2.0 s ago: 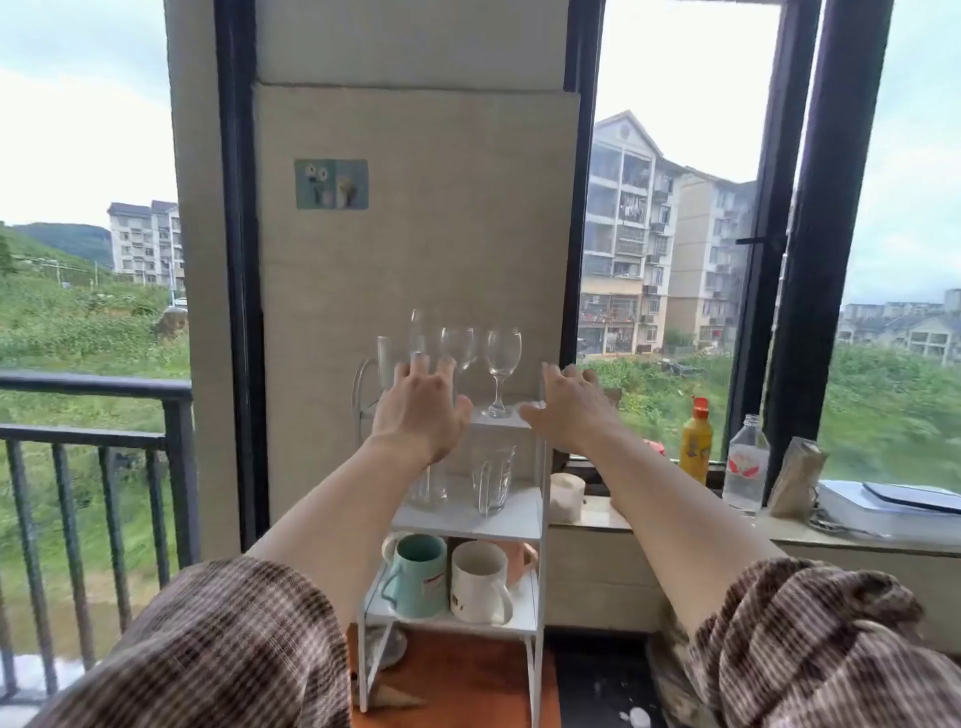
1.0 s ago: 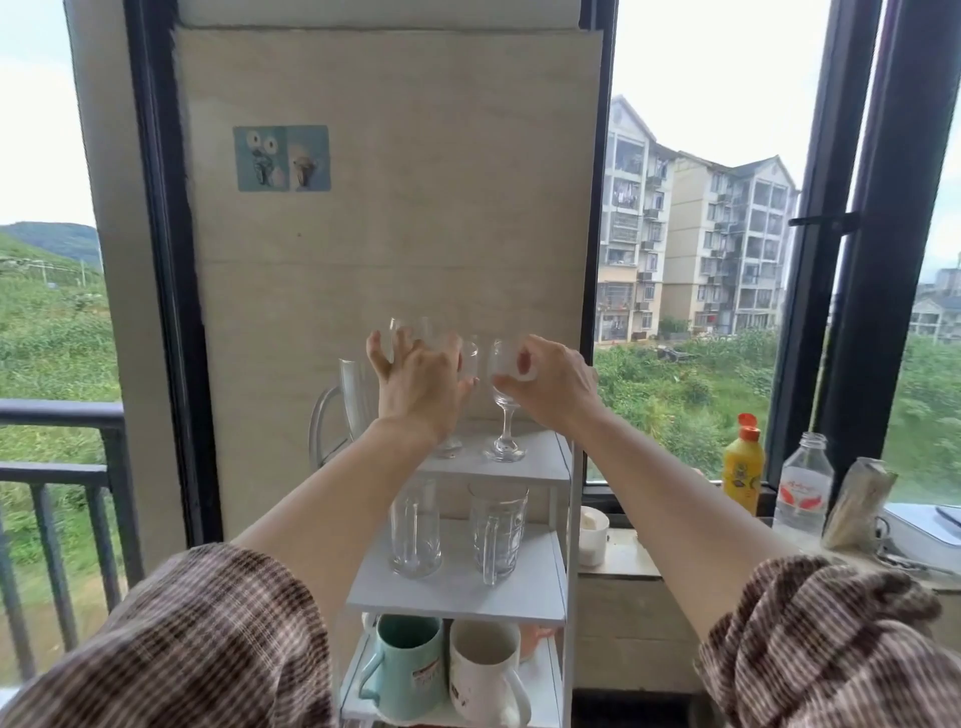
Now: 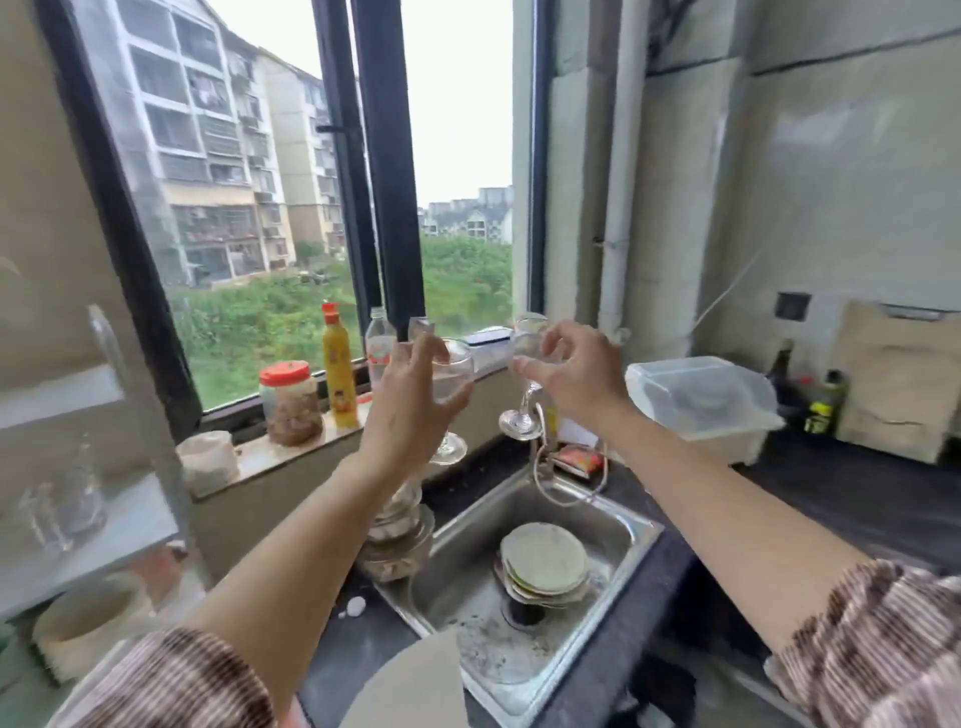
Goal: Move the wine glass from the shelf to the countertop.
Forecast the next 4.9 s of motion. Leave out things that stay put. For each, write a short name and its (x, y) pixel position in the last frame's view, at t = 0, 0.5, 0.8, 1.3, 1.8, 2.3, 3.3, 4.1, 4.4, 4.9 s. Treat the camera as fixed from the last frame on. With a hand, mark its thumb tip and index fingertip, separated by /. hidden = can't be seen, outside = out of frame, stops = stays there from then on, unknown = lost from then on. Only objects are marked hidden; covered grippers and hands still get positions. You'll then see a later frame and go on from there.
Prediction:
small wine glass: (449, 396) (806, 436) outside outside outside outside outside outside outside hidden
small wine glass: (527, 372) (903, 438) outside outside outside outside outside outside outside hidden
left hand: (471, 387)/(447, 361) (840, 429)/(798, 367) outside outside outside outside outside outside/(947, 409) (897, 431)/(871, 423) (773, 494)/(731, 484)
right hand: (512, 359)/(545, 358) (882, 422)/(922, 424) outside outside outside outside outside outside (923, 433)/(907, 420) (779, 472)/(747, 444)

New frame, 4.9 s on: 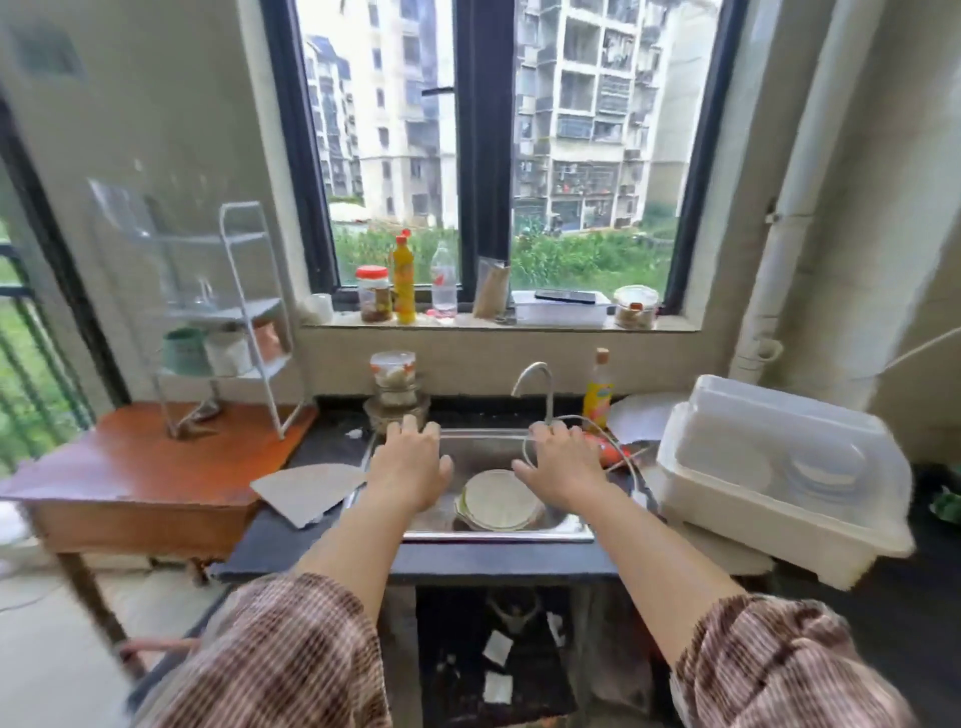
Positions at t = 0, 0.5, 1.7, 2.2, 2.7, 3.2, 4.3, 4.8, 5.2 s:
small wine glass: hidden hidden (177, 192) (181, 195) (179, 153) (315, 238) outside outside hidden
small wine glass: hidden hidden (211, 196) (211, 198) (213, 150) (356, 247) outside hidden hidden
left hand: (448, 452)/(433, 429) (275, 346)/(263, 332) (184, 190)/(178, 163) (190, 188)/(181, 181) (187, 147)/(174, 141) (325, 242)/(315, 229) outside unknown
right hand: (513, 461)/(535, 433) (312, 343)/(328, 317) (200, 184)/(210, 165) (194, 186)/(208, 186) (204, 143)/(214, 143) (340, 239)/(349, 239) outside unknown

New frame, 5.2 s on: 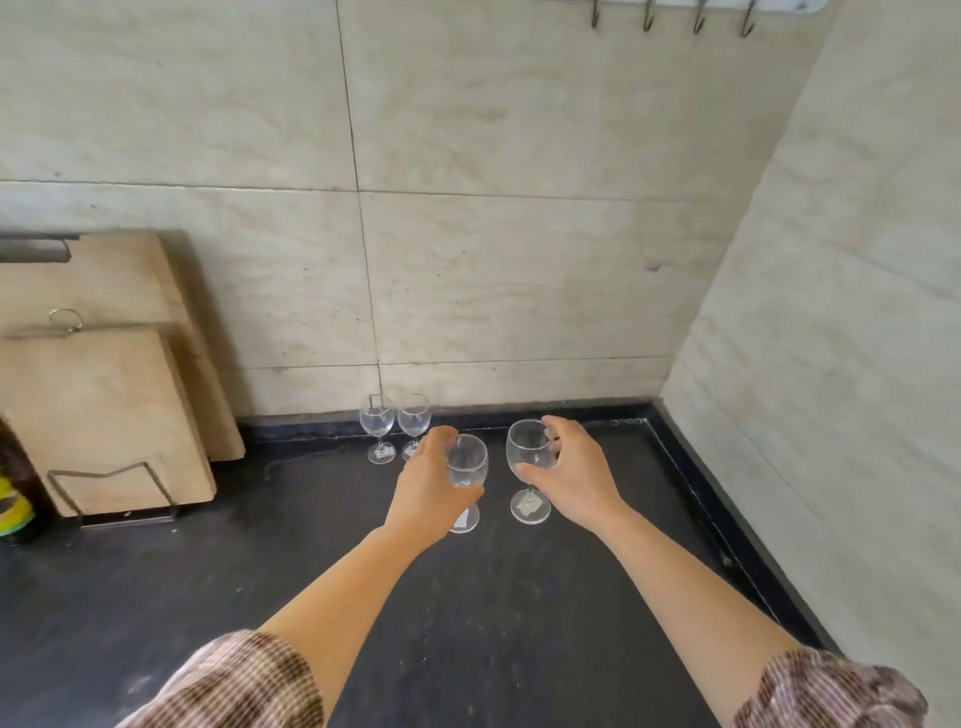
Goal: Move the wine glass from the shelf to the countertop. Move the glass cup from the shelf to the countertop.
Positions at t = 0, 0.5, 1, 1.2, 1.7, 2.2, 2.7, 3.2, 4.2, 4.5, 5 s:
small wine glass: (466, 477) (468, 458) (452, 430) stops
small wine glass: (530, 465) (504, 451) (482, 426) stops
left hand: (483, 485)/(462, 437) (475, 452)/(464, 417) (460, 425)/(451, 393) (458, 422)/(446, 390) (454, 416)/(435, 380) (334, 511)/(316, 480) outside unknown
right hand: (514, 464)/(541, 417) (492, 441)/(505, 419) (474, 419)/(485, 392) (473, 419)/(483, 391) (475, 419)/(486, 390) (384, 503)/(388, 466) outside unknown

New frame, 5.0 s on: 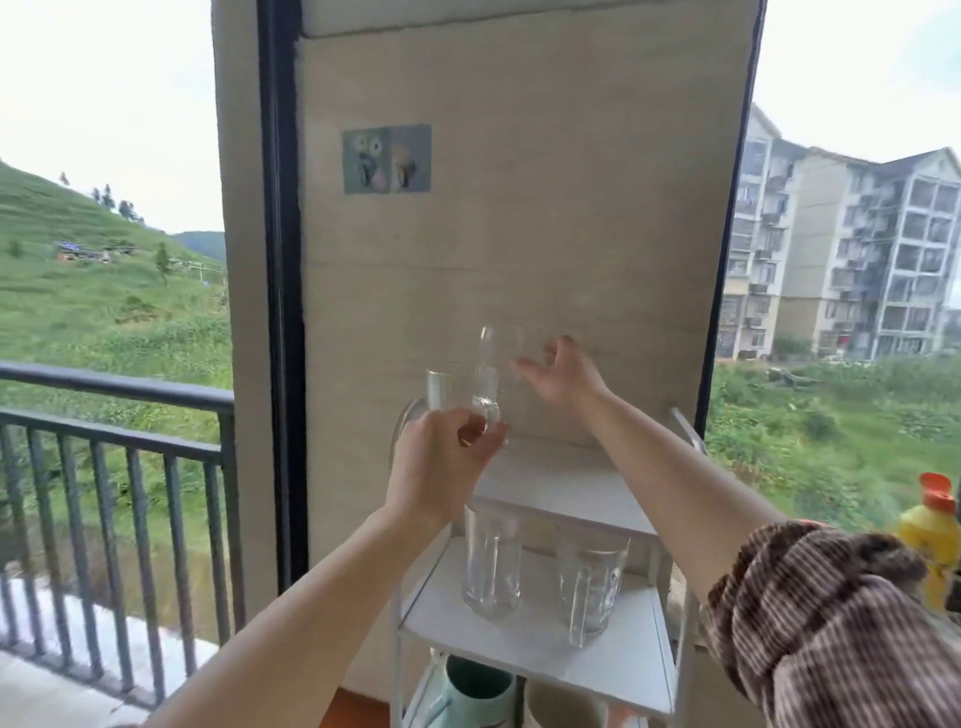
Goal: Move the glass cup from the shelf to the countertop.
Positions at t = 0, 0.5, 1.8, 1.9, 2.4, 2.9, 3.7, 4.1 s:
right hand: (509, 356)/(545, 348) (483, 343)/(522, 349) unknown

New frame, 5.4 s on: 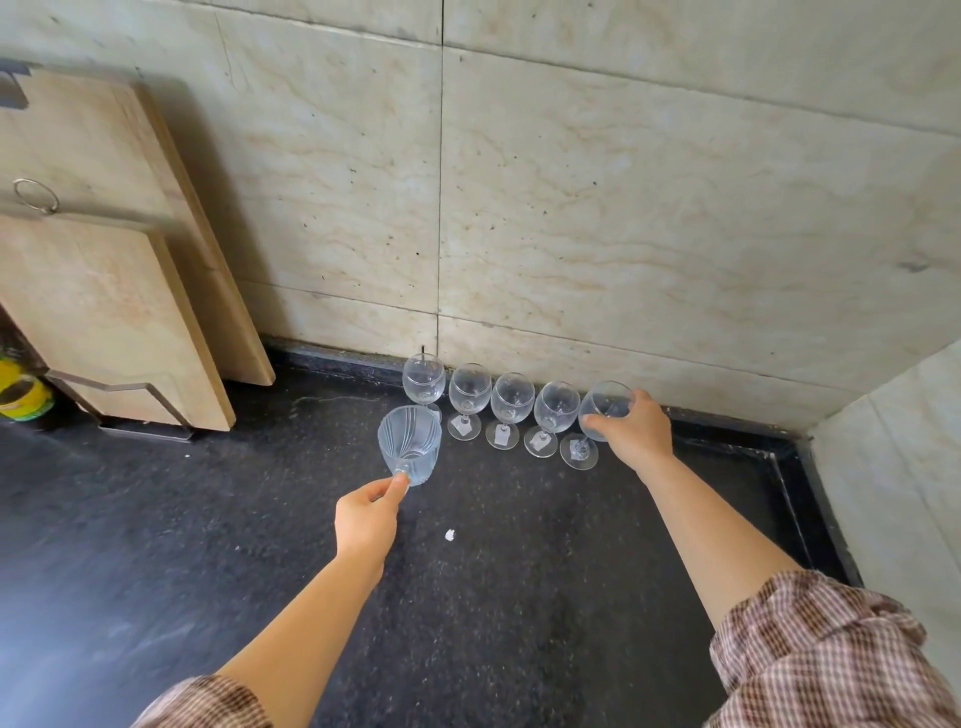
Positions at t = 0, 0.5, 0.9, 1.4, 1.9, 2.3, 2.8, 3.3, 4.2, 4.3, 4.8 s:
left hand: (399, 474)/(402, 477) (397, 479)/(396, 479) (264, 522)/(265, 520) outside unknown
right hand: (585, 416)/(629, 391) (550, 417)/(575, 383) (352, 484)/(370, 441) outside unknown

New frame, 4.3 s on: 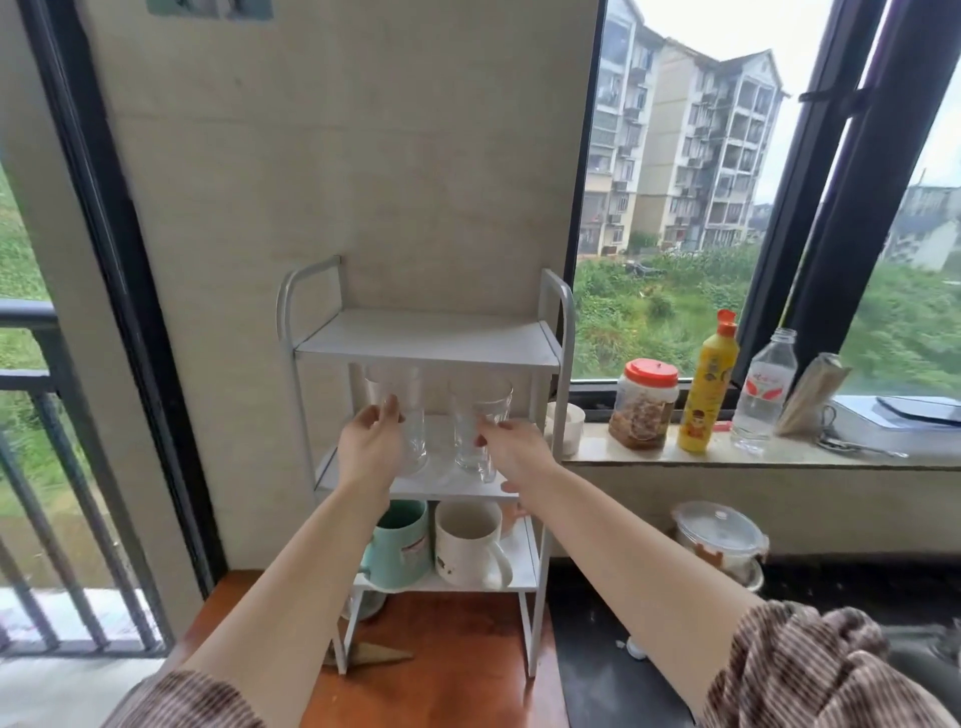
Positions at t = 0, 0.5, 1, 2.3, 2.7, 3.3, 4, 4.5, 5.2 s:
smooth glass mug: (396, 416) (453, 487) outside hidden hidden hidden hidden hidden hidden
faceted glass mug: (479, 425) (551, 493) outside hidden hidden hidden hidden hidden hidden
left hand: (389, 395)/(405, 417) (428, 458)/(436, 483) outside unknown
right hand: (485, 419)/(475, 443) (573, 482)/(566, 496) outside unknown

